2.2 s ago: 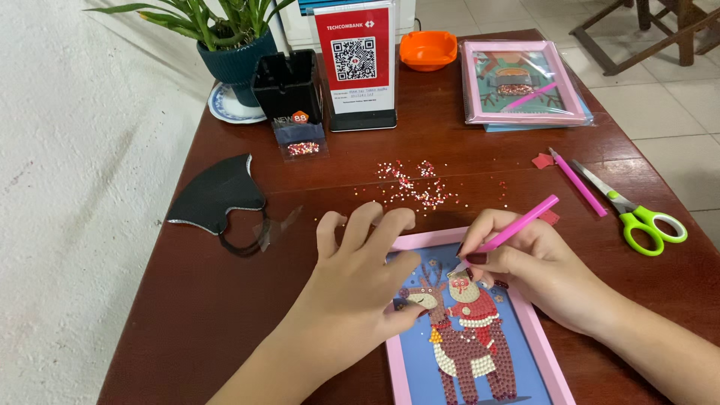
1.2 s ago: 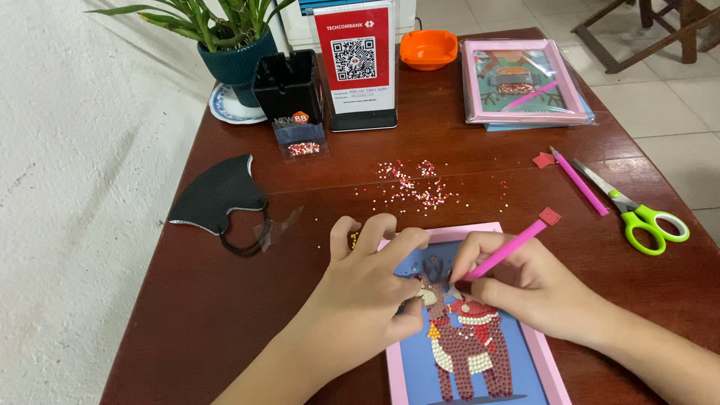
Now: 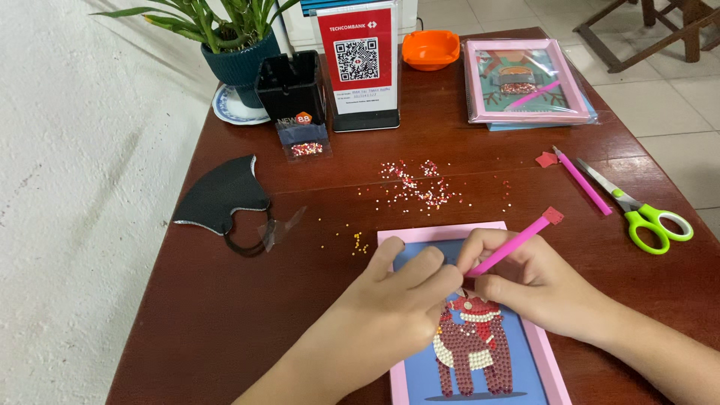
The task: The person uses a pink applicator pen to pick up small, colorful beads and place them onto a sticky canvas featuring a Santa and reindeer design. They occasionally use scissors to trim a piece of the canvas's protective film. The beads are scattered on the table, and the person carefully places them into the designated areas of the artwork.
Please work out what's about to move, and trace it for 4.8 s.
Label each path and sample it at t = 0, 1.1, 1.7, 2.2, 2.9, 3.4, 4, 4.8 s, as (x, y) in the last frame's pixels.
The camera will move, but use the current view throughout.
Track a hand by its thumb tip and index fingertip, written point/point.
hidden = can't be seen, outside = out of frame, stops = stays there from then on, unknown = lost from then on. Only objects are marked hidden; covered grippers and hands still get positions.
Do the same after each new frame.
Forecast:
pink applicator pen: (505, 250) (504, 250) (502, 257) (494, 269) (501, 259) stops
left hand: (436, 285)/(452, 269) (421, 289)/(396, 317) (407, 295)/(399, 318) (391, 292)/(400, 321) (405, 284)/(395, 318) (393, 272)/(382, 316) (421, 284)/(409, 299) (413, 284)/(400, 301)
right hand: (473, 287)/(462, 287) (478, 287)/(462, 285) (473, 291)/(465, 294) (465, 296)/(466, 303) (471, 288)/(461, 291) stops

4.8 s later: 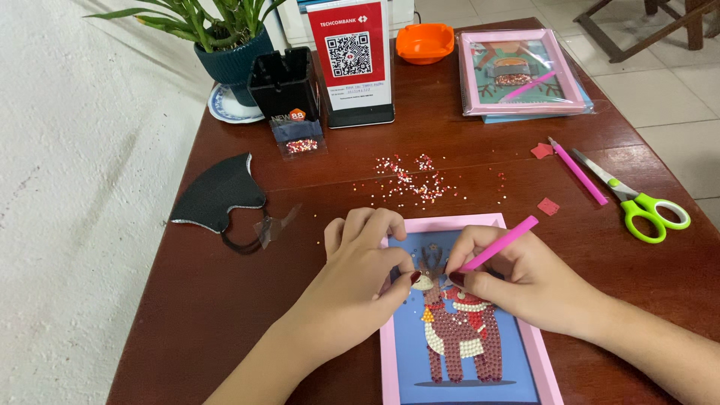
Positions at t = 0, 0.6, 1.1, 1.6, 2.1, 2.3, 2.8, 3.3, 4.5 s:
pink applicator pen: (494, 249) (497, 247) (508, 243) (552, 207) (538, 270) (544, 328) stops
pink-framed Santa and reindeer canvas: (459, 309) (459, 309) (459, 309) (459, 309) (469, 327) (467, 329) stops
left hand: (406, 276)/(394, 294) (406, 291)/(405, 276) (423, 323)/(413, 250) (423, 331)/(406, 231) (397, 258)/(405, 247) (400, 257)/(405, 260) (392, 255)/(413, 244) (393, 254)/(410, 245) (393, 253)/(417, 246)
right hand: (462, 277)/(453, 279) (464, 277)/(455, 281) (472, 272)/(455, 269) (534, 200)/(516, 187) (560, 246)/(518, 235) (498, 259)/(470, 215) (447, 313)/(383, 224) (440, 327)/(387, 234) (463, 319)/(383, 230)

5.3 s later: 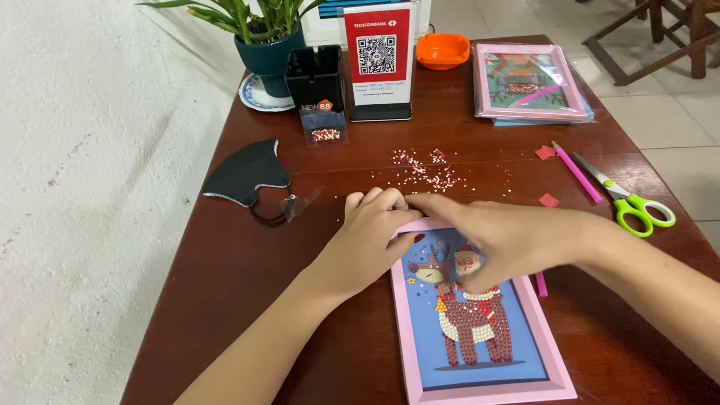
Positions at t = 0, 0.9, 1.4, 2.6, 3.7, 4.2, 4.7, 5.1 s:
left hand: (409, 232)/(424, 229) (417, 234)/(424, 229) (418, 235)/(423, 230) (417, 235)/(421, 231) (465, 267)/(465, 275) (472, 282)/(464, 287) (465, 282)/(464, 288) (464, 279)/(462, 287)
right hand: (467, 283)/(405, 205) (528, 287)/(517, 266) (519, 295)/(501, 250) (530, 279)/(535, 298) (498, 285)/(509, 279) (495, 280)/(507, 275) (493, 279)/(502, 271) (492, 280)/(500, 273)

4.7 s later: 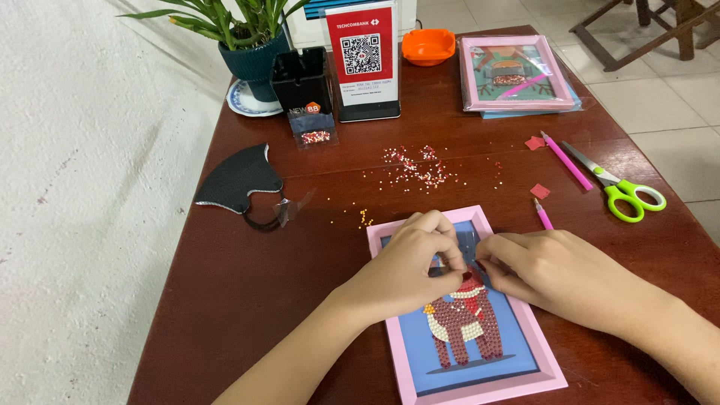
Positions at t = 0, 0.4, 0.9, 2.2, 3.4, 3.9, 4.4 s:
right hand: (486, 273)/(495, 264) (485, 274)/(493, 266) (487, 273)/(493, 265) (487, 273)/(494, 268) (497, 273)/(485, 263) (484, 305)/(455, 302) (477, 306)/(450, 300)

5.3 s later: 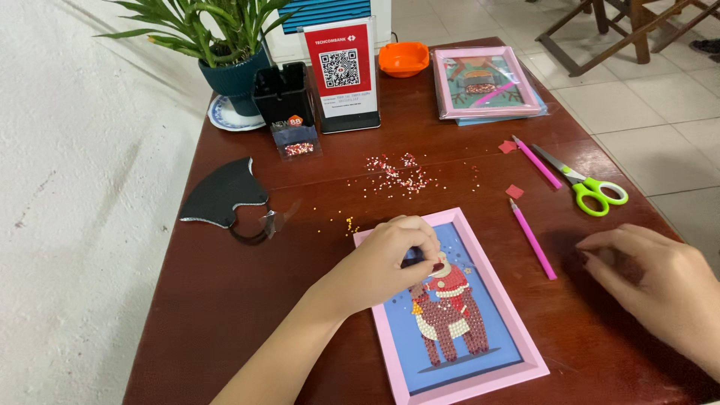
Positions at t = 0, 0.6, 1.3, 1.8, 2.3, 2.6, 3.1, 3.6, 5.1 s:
green-handled scissors: (578, 180) (578, 182) (594, 198) (617, 193) (515, 256) (498, 259) (487, 259) (488, 261) (465, 268)
right hand: (589, 261)/(582, 253) (595, 204)/(599, 193) (612, 221)/(607, 196) (636, 218)/(622, 189) (565, 278)/(534, 245) (551, 271)/(534, 253) (531, 265)/(519, 260) (532, 267)/(518, 256) (511, 275)/(486, 264)

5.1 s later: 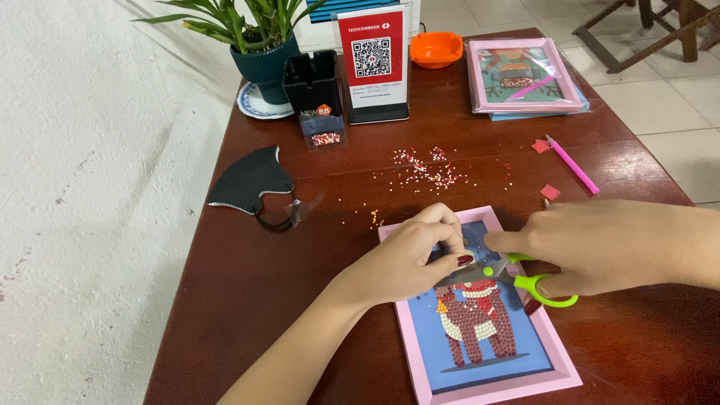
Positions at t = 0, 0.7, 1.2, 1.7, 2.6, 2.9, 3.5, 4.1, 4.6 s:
green-handled scissors: (501, 269) (503, 267) (636, 155) (630, 175) (629, 206) (635, 180) (596, 306) (577, 302) (572, 254)
small piece of clear protective film: hidden hidden (423, 188) (367, 178) (351, 197) (344, 204) stops
left hand: (459, 257)/(452, 264) (456, 253)/(456, 257) (415, 193)/(414, 203) (353, 183)/(361, 184) (371, 194)/(373, 197) (448, 251)/(463, 243) (506, 280)/(492, 279) (491, 253)/(497, 267) (493, 251)/(502, 265)
right hand: (545, 279)/(517, 266) (545, 275)/(528, 272) (644, 168)/(657, 164) (655, 185)/(655, 186) (669, 225)/(658, 220) (627, 208)/(649, 189) (596, 312)/(646, 385) (585, 287)/(601, 336) (636, 269)/(589, 233)

